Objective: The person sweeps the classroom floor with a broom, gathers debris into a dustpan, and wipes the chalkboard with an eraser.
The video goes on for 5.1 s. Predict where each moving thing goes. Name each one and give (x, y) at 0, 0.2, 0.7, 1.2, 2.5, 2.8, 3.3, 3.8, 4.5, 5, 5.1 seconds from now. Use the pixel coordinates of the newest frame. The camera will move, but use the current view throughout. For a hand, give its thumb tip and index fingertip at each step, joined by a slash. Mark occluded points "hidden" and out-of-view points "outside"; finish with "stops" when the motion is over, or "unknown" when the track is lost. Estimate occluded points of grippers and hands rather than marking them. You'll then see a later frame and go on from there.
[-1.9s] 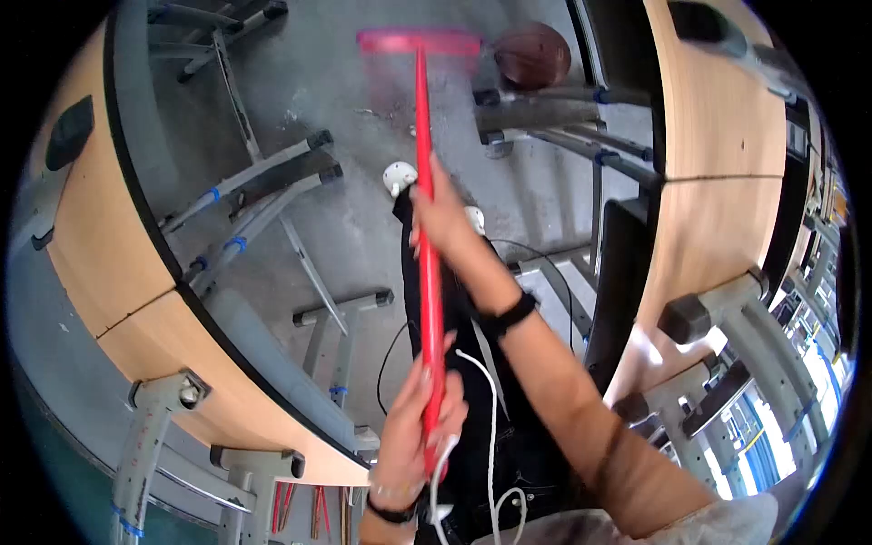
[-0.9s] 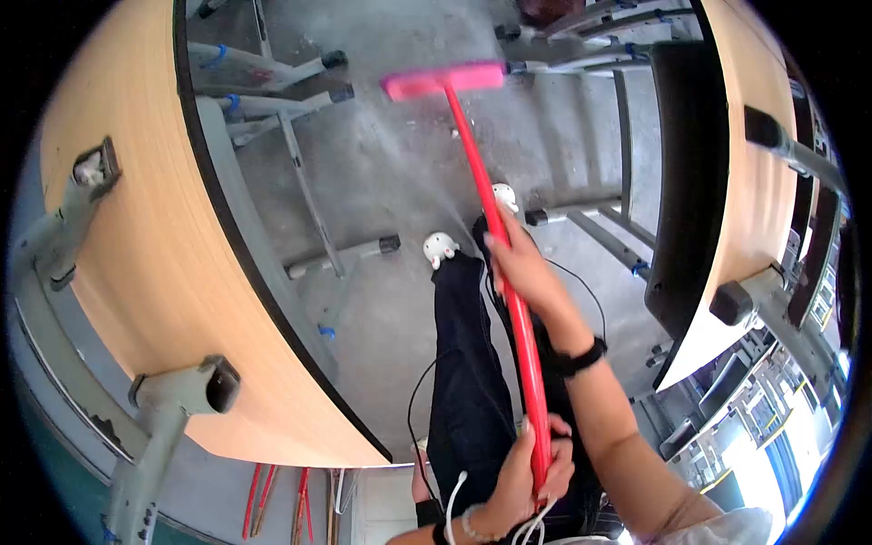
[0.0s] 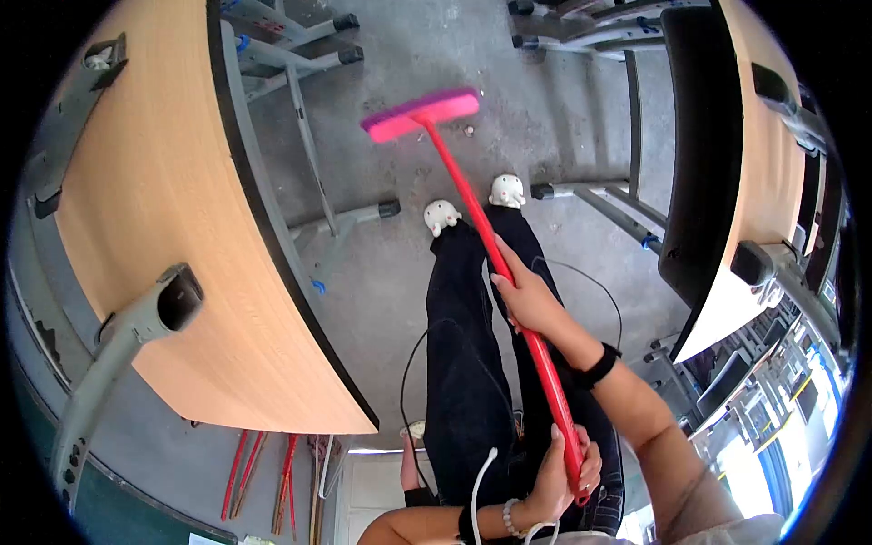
red broom with pink head and purple bristles: (474, 211) (425, 201) (535, 226) (564, 164) (515, 226) (523, 255) (485, 275) (528, 258) (542, 318) (526, 314) (530, 311)
left hand: (554, 420)/(585, 439) (528, 365)/(567, 376) (630, 381)/(650, 396) (606, 352)/(627, 360) (428, 410)/(438, 399) (459, 415)/(464, 403) (422, 437)/(427, 427) (471, 462)/(466, 443) outside outside outside
right hand: (495, 279)/(498, 235) (441, 241)/(432, 201) (552, 276)/(549, 240) (547, 190)/(547, 166) (456, 259)/(491, 238) (467, 265)/(499, 246) (446, 294)/(477, 267) (484, 287)/(512, 263) (561, 365)/(558, 339) (550, 355)/(554, 364) (557, 358)/(561, 370)

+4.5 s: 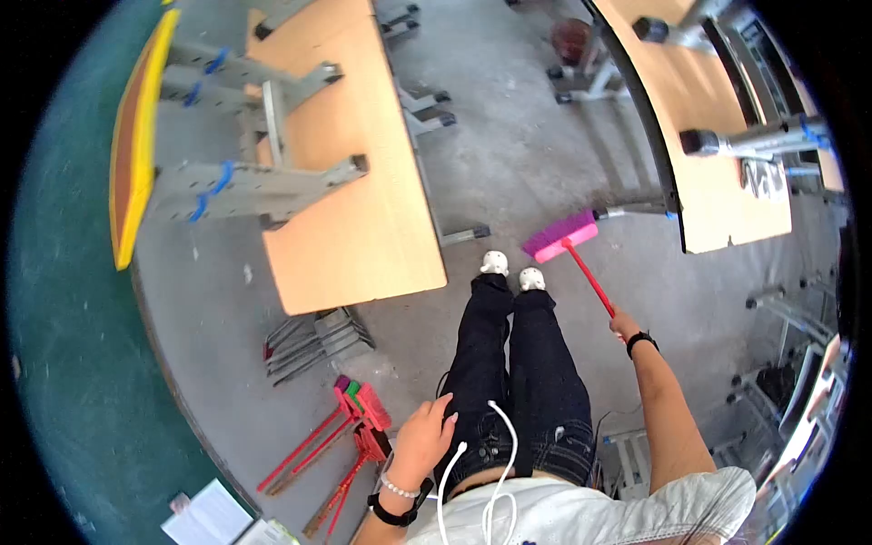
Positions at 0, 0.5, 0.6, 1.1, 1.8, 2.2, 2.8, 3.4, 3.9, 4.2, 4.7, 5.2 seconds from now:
red broom with pink head and purple bristles: (590, 278) (566, 250) (569, 251) (547, 328) (536, 373) (531, 357) (491, 427) (464, 461) (430, 413) (466, 409) (487, 449) (464, 485)
left hand: (452, 417)/(446, 397) (415, 479)/(406, 464) (409, 484)/(401, 470) (356, 505)/(352, 493) (330, 490)/(327, 479) (330, 474)/(329, 467) (350, 484)/(355, 481) (380, 491)/(385, 488) (427, 531)/(432, 529) (439, 534)/(443, 531) (391, 520)/(385, 520) (382, 498)/(376, 493)
right hand: (613, 322)/(609, 301) (593, 290)/(600, 303) (601, 297)/(608, 313) (568, 382)/(571, 397) (547, 417)/(546, 426) (548, 408)/(548, 421) (504, 455)/(502, 468) (481, 495)/(486, 503) (469, 441)/(485, 441) (521, 444)/(537, 439) (535, 493)/(553, 500) (493, 530)/(498, 537)

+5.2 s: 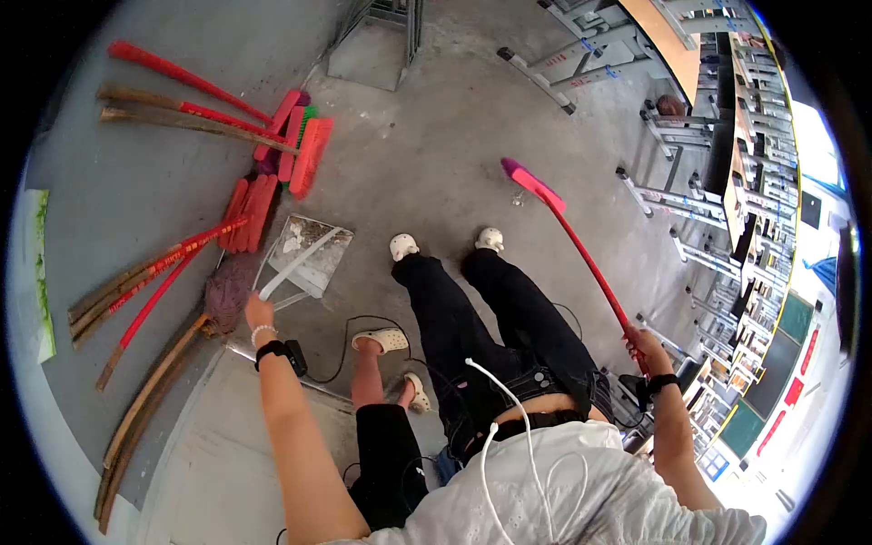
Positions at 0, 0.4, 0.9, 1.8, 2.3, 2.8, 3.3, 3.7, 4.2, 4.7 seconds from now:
red broom with pink head and purple bristles: (586, 256) (592, 246) (586, 247) (552, 237) (557, 240) (568, 219) (569, 238) (583, 236) (565, 247) (569, 227)
metal dustpan with long handle: (307, 256) (324, 244) (417, 196) (464, 198) (467, 201) (468, 200) (461, 199) (434, 197) (354, 214) (333, 223)
left hand: (270, 298)/(258, 285) (301, 262)/(288, 258) (397, 227)/(390, 230) (501, 192)/(481, 192) (514, 190)/(493, 189) (504, 193)/(491, 195) (488, 195)/(477, 196) (427, 216)/(418, 214) (348, 247)/(334, 244) (310, 276)/(300, 273)
right hand: (631, 321)/(625, 340) (631, 300)/(623, 313) (620, 288)/(613, 299) (572, 289)/(577, 288) (613, 290)/(606, 286) (621, 288)/(614, 281) (644, 302)/(629, 290) (629, 289)/(615, 282) (587, 288)/(569, 286) (587, 270)/(590, 273)

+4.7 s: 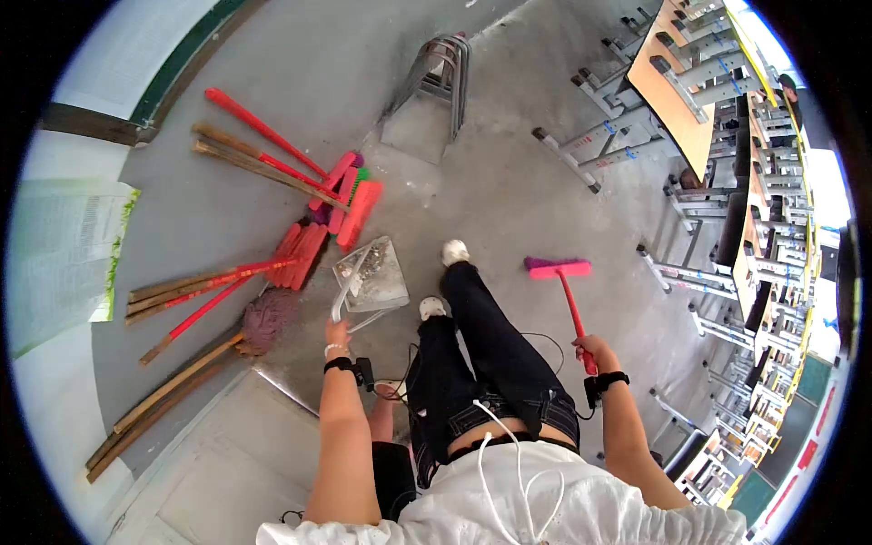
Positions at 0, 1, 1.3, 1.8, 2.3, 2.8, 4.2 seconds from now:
red broom with pink head and purple bristles: (571, 302) (440, 186) (389, 152) (345, 139) stops
left hand: (344, 318)/(336, 315) (389, 418)/(394, 411) (432, 433)/(431, 426) (348, 379)/(350, 368) (603, 359)/(589, 361) unknown
right hand: (573, 342)/(576, 345) (408, 152)/(414, 154) (338, 106)/(339, 117) (440, 180)/(450, 189) (603, 314)/(597, 317) (617, 362)/(613, 364) unknown

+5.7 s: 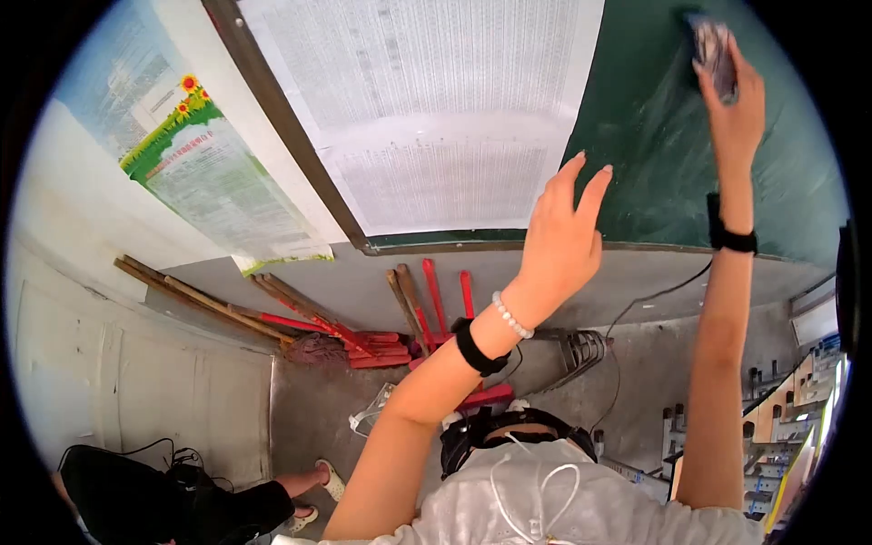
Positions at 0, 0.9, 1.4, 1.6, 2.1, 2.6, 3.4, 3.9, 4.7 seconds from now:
blue and silver chalkboard eraser: (714, 57) (670, 52) (642, 92) (636, 105) (634, 109) (649, 135) stops
left hand: (580, 226)/(604, 171) (462, 278)/(466, 233) (574, 292)/(605, 243) (650, 189)/(667, 125) (640, 166)/(658, 117) (631, 165)/(668, 119) stops
right hand: (703, 60)/(726, 36) (659, 61)/(687, 27) (628, 109)/(662, 82) (639, 133)/(661, 107) (635, 136)/(652, 115) (739, 196)/(766, 152) unknown

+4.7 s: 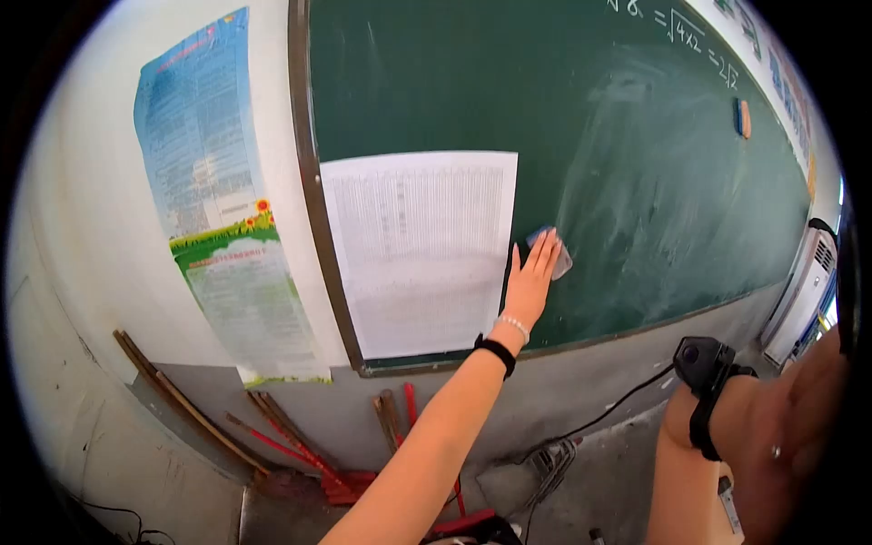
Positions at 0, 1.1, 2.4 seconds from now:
blue and silver chalkboard eraser: (552, 252) (547, 253) (543, 276)
left hand: (540, 275)/(557, 241) (540, 280)/(559, 248) (443, 436)/(428, 397)
right hand: (738, 432)/(776, 436) (549, 277)/(565, 255) (528, 285)/(552, 281)

